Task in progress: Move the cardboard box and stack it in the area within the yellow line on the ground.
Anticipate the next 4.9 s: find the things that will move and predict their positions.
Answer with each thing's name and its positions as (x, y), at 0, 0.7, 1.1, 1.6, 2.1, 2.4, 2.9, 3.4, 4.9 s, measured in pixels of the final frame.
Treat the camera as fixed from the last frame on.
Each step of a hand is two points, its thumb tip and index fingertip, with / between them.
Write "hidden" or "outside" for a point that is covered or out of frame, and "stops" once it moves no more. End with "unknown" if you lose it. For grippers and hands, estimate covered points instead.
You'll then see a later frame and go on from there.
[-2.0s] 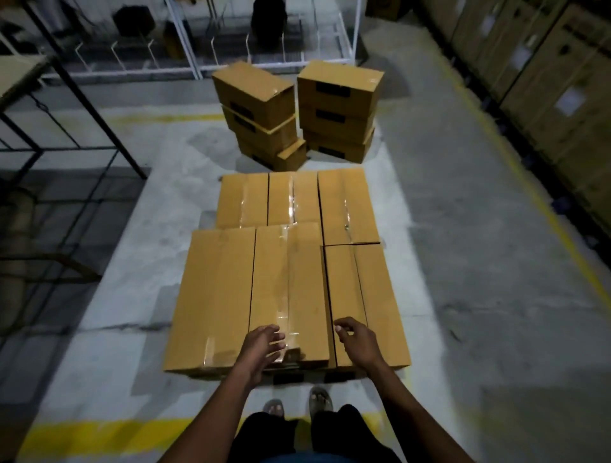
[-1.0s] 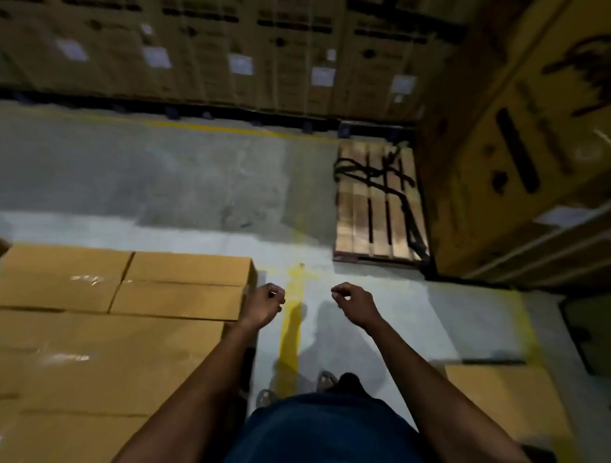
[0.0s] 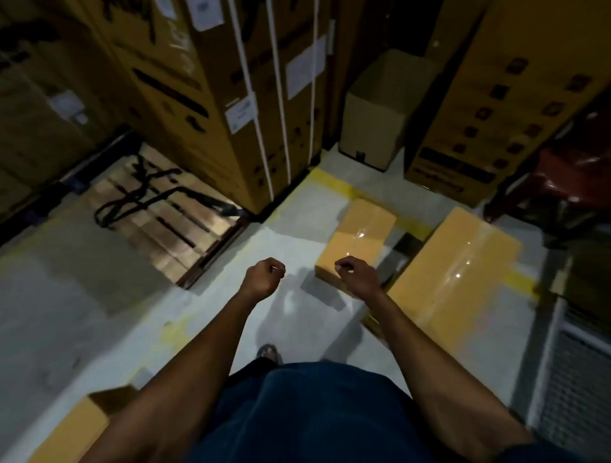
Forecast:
cardboard box with clear taped center seam: (356, 242) (356, 242) (356, 242) (356, 242) (356, 242) (359, 239) (356, 233) (353, 194) (174, 241)
left hand: (279, 272)/(285, 275) (324, 191)/(324, 193) (337, 186)/(335, 185) (354, 203)/(350, 196) (347, 230)/(341, 221) (348, 237)/(340, 230) (344, 225)/(337, 220) (330, 185)/(326, 177) (123, 270)/(106, 270)
right hand: (337, 270)/(335, 270) (364, 221)/(363, 220) (374, 216)/(371, 216) (381, 219)/(382, 220) (369, 237)/(377, 242) (371, 248)/(384, 253) (369, 241)/(377, 240) (376, 201)/(385, 198) (199, 203)/(198, 192)

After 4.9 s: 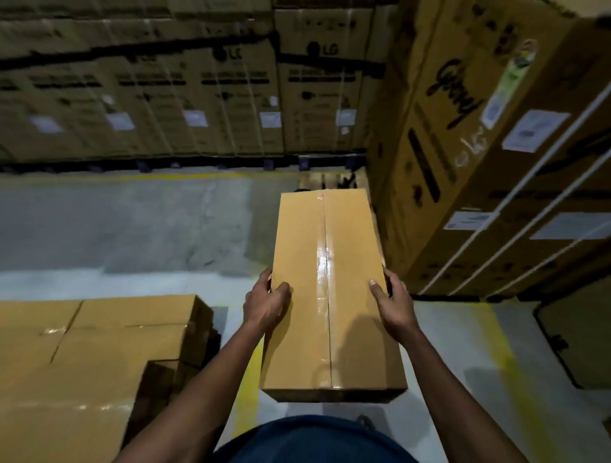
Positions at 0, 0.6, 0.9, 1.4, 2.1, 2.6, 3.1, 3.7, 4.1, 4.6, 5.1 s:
cardboard box with clear taped center seam: (328, 286) (195, 286) (151, 281) (119, 266) (95, 275) (101, 297) (104, 308) (102, 322) (107, 325) stops
left hand: (285, 283)/(276, 267) (132, 307)/(119, 297) (90, 307)/(70, 309) (70, 280)/(49, 298) (55, 291)/(29, 304) (76, 309)/(54, 321) (75, 317)/(59, 333) (110, 347)/(86, 366) (153, 350)/(117, 367) stops
right hand: (373, 282)/(379, 269) (223, 257)/(231, 247) (166, 244)/(172, 237) (134, 226)/(129, 224) (112, 239)/(107, 239) (119, 264)/(110, 267) (123, 278)/(113, 280) (122, 287)/(118, 284) (125, 292)/(116, 288) stops

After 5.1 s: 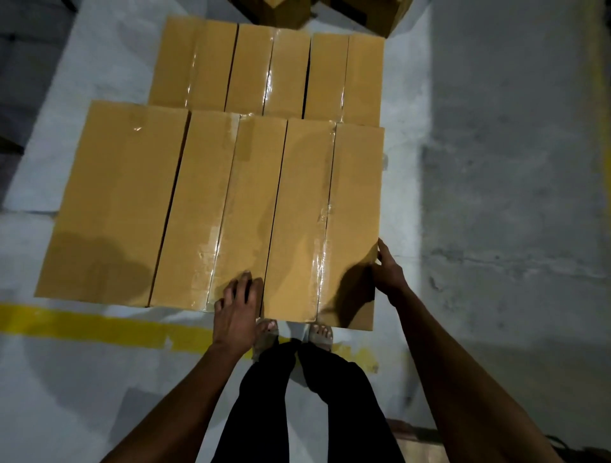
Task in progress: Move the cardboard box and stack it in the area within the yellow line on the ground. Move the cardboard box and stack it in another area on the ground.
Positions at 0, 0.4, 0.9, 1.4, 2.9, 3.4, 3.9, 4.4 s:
cardboard box with clear taped center seam: (327, 220) (327, 221) (326, 220) (307, 201) stops
left hand: (269, 329)/(255, 285) (265, 334)/(258, 291) (265, 329)/(259, 291) (265, 306)/(255, 263) (569, 319)/(542, 273) (604, 193)/(578, 171) (600, 57)/(579, 43) outside
right hand: (371, 262)/(377, 240) (360, 300)/(373, 288) (358, 302)/(370, 291) (376, 294)/(381, 274) outside outside outside outside

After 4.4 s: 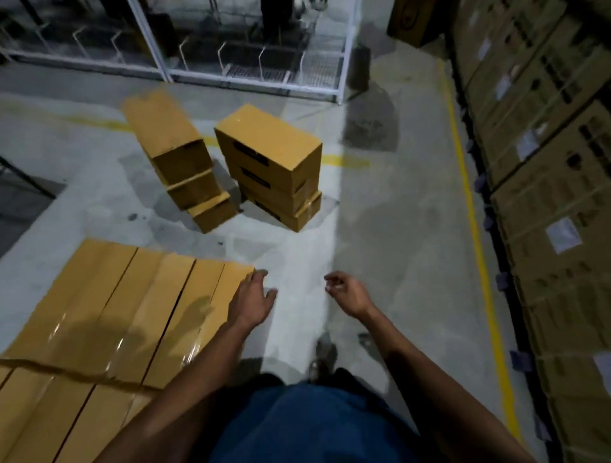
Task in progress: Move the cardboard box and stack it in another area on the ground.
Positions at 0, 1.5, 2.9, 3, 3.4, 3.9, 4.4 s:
cardboard box with plain top and black side label: (268, 147) (268, 147) (270, 136) (272, 133) (274, 108) (237, 88) (189, 124)
left hand: (274, 289)/(265, 272) (250, 125)/(240, 127) (271, 127)/(262, 138) (269, 122)/(259, 134) (269, 96)/(253, 103) (244, 80)/(224, 90) (203, 114)/(182, 131)
right hand: (328, 291)/(326, 283) (280, 111)/(277, 110) (292, 118)/(297, 121) (293, 113)/(298, 115) (297, 85)/(304, 91) (270, 54)/(277, 60) (219, 79)/(223, 82)

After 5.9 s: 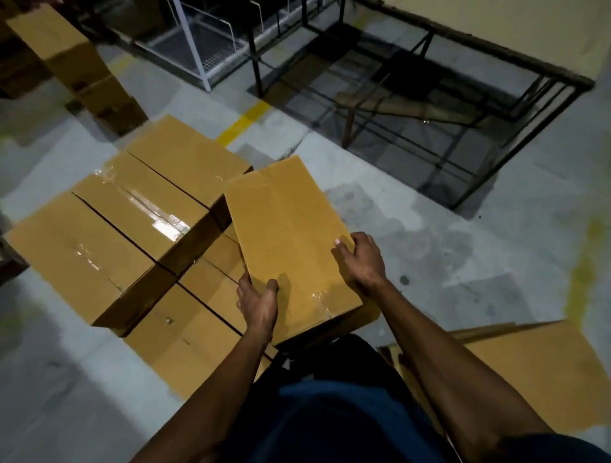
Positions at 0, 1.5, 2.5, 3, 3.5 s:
cardboard box with plain top and black side label: (290, 248) (286, 221) (283, 216) (283, 219) (283, 229)
left hand: (273, 280)/(251, 273) (298, 247)/(279, 256) (299, 237)/(282, 231) (294, 241)/(273, 246) (290, 249)/(273, 253)
right hand: (339, 239)/(350, 237) (326, 218)/(325, 207) (325, 218)/(322, 206) (316, 205)/(319, 211) (324, 212)/(320, 232)

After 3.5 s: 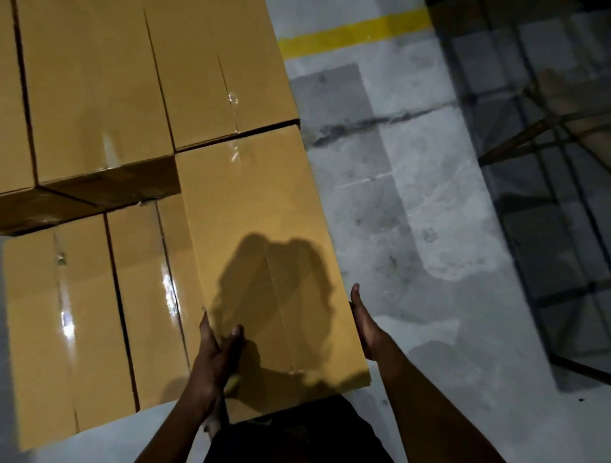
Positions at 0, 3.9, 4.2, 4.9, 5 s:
right hand: (355, 285)/(326, 304) (361, 383)/(355, 383) (324, 398)/(314, 396) outside outside

